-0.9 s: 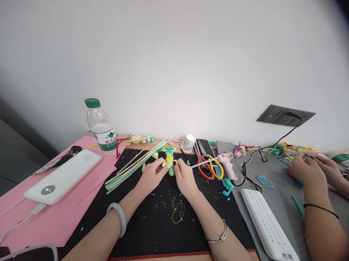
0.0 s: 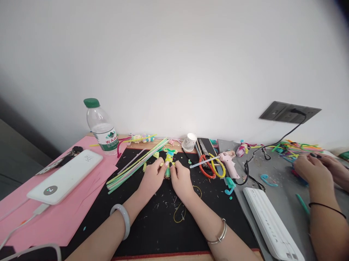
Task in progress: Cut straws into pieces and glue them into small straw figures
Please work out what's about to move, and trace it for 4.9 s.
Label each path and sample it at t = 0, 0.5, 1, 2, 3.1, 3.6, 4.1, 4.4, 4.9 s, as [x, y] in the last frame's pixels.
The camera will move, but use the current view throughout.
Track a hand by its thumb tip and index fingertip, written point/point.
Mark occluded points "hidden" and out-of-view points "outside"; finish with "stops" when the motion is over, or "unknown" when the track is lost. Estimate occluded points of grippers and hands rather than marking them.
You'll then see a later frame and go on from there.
yellow and green pipe-cleaner figure: [169, 160] [169, 160] [168, 160] [169, 160] [169, 160] [170, 161] [157, 152] [150, 149] [153, 150]
left hand: [167, 164]/[164, 171] [168, 164]/[164, 171] [168, 164]/[163, 172] [168, 164]/[164, 171] [169, 164]/[166, 171] [168, 164]/[165, 171] [158, 155]/[155, 157] [150, 150]/[147, 155] [157, 155]/[148, 148]
right hand: [173, 166]/[174, 174] [173, 166]/[176, 173] [173, 166]/[175, 173] [173, 165]/[177, 173] [174, 165]/[177, 173] [173, 166]/[178, 174] [180, 162]/[177, 172] [178, 163]/[175, 173] [177, 164]/[175, 174]

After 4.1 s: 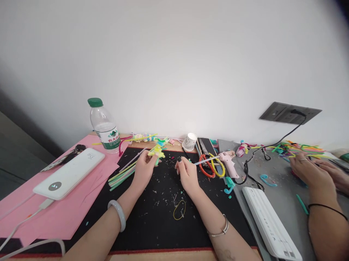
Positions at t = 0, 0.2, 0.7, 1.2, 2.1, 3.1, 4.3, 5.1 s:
yellow and green pipe-cleaner figure: [158, 151] [151, 148] [154, 149] [155, 149] [152, 136] [158, 135] stops
pale peach pipe cleaner: hidden hidden hidden hidden hidden hidden [151, 144] [168, 158]
bunch of green and pastel pipe cleaners: [133, 167] [133, 167] [133, 167] [133, 167] [133, 167] [133, 167] [139, 159] [138, 158]
left hand: [159, 154]/[156, 156] [151, 149]/[148, 153] [158, 154]/[149, 147] [158, 154]/[154, 147] [154, 140]/[150, 134] [147, 139]/[146, 142] [143, 152]/[144, 151] [149, 153]/[154, 149]
right hand: [180, 161]/[177, 171] [178, 162]/[175, 172] [178, 162]/[175, 173] [177, 163]/[175, 174] [176, 164]/[174, 174] [174, 165]/[174, 173] [174, 165]/[174, 173] [181, 158]/[174, 159]

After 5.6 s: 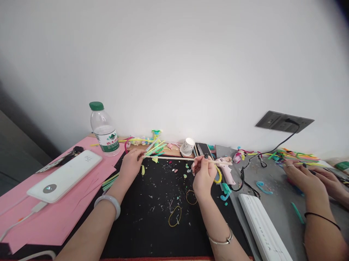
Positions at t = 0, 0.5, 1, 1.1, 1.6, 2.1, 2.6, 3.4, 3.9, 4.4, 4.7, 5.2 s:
pale peach pipe cleaner: [177, 159] [209, 157] [171, 161] [168, 161] [160, 170] [164, 169] [170, 168] [167, 162] [154, 167] [164, 171] [165, 181] [156, 182]
left hand: [142, 155]/[147, 152] [145, 152]/[147, 148] [166, 164]/[171, 158] [161, 157]/[168, 155] [163, 159]/[166, 158] [162, 159]/[166, 158] [155, 145]/[153, 141] [153, 143]/[152, 140] [150, 151]/[157, 155] [161, 163]/[165, 160] [167, 180]/[173, 168] [168, 175]/[166, 180]
right hand: [206, 156]/[198, 160] [231, 155]/[224, 159] [195, 155]/[191, 160] [188, 157]/[184, 163] [170, 169]/[167, 173] [177, 165]/[175, 170] [179, 164]/[176, 170] [180, 164]/[175, 167] [169, 170]/[167, 173] [183, 163]/[184, 170] [180, 164]/[181, 171] [181, 163]/[179, 169]

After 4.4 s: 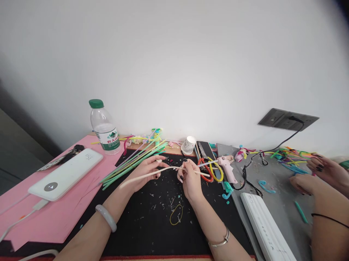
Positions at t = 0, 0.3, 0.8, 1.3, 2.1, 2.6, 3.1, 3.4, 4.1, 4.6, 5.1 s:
pale peach pipe cleaner: [165, 169] [167, 179] [157, 180] [147, 158] [154, 158] [166, 162] [170, 172] [168, 167] [177, 166] [179, 166] [180, 166]
left hand: [162, 161]/[166, 159] [168, 179]/[174, 167] [169, 173]/[167, 179] [144, 150]/[145, 149] [151, 153]/[151, 152] [160, 158]/[160, 159] [162, 157]/[162, 161] [155, 154]/[155, 157] [148, 151]/[149, 148] [149, 152]/[146, 159] [157, 156]/[154, 158]
right hand: [185, 161]/[185, 169] [181, 162]/[182, 170] [182, 161]/[180, 167] [179, 166]/[180, 178] [168, 173]/[164, 167] [168, 171]/[168, 167] [175, 166]/[171, 173] [171, 168]/[171, 165] [176, 163]/[174, 169] [178, 162]/[176, 169] [180, 162]/[177, 168]

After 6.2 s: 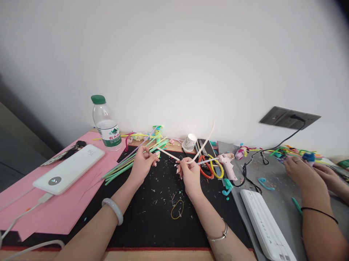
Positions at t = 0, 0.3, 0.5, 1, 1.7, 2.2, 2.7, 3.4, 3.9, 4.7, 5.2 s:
left hand: [159, 153]/[149, 152] [159, 151]/[155, 151] [159, 152]/[155, 156] [158, 152]/[153, 157] [161, 154]/[157, 151] [164, 154]/[167, 153] [163, 154]/[165, 158] [175, 179]/[170, 185] [173, 188]/[166, 195] [174, 168]/[173, 171] [171, 166]/[173, 170]
right hand: [182, 159]/[180, 164] [182, 158]/[180, 163] [182, 158]/[180, 164] [181, 159]/[179, 164] [182, 159]/[179, 163] [180, 159]/[178, 165] [173, 162]/[171, 169] [180, 160]/[181, 171] [173, 165]/[177, 176] [183, 160]/[186, 170] [183, 160]/[185, 170]

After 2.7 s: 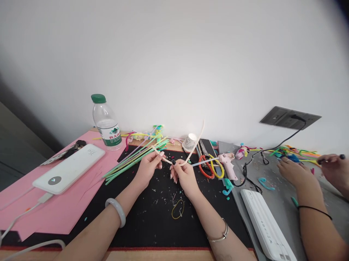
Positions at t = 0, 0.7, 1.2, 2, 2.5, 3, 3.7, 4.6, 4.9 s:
pale peach pipe cleaner: [178, 165] [182, 162] [177, 163] [186, 163] [186, 162] [187, 162] [187, 162] [180, 158] [178, 159]
left hand: [164, 154]/[165, 158] [176, 179]/[171, 185] [174, 188]/[166, 194] [175, 168]/[174, 171] [171, 166]/[174, 170] [169, 165]/[170, 171] [170, 166]/[171, 171] [173, 171]/[172, 176] [172, 171]/[168, 177]
right hand: [174, 161]/[172, 169] [180, 160]/[182, 171] [174, 165]/[177, 175] [184, 160]/[186, 170] [184, 160]/[185, 169] [184, 159]/[185, 170] [183, 159]/[181, 168] [177, 163]/[176, 172] [176, 165]/[177, 174]

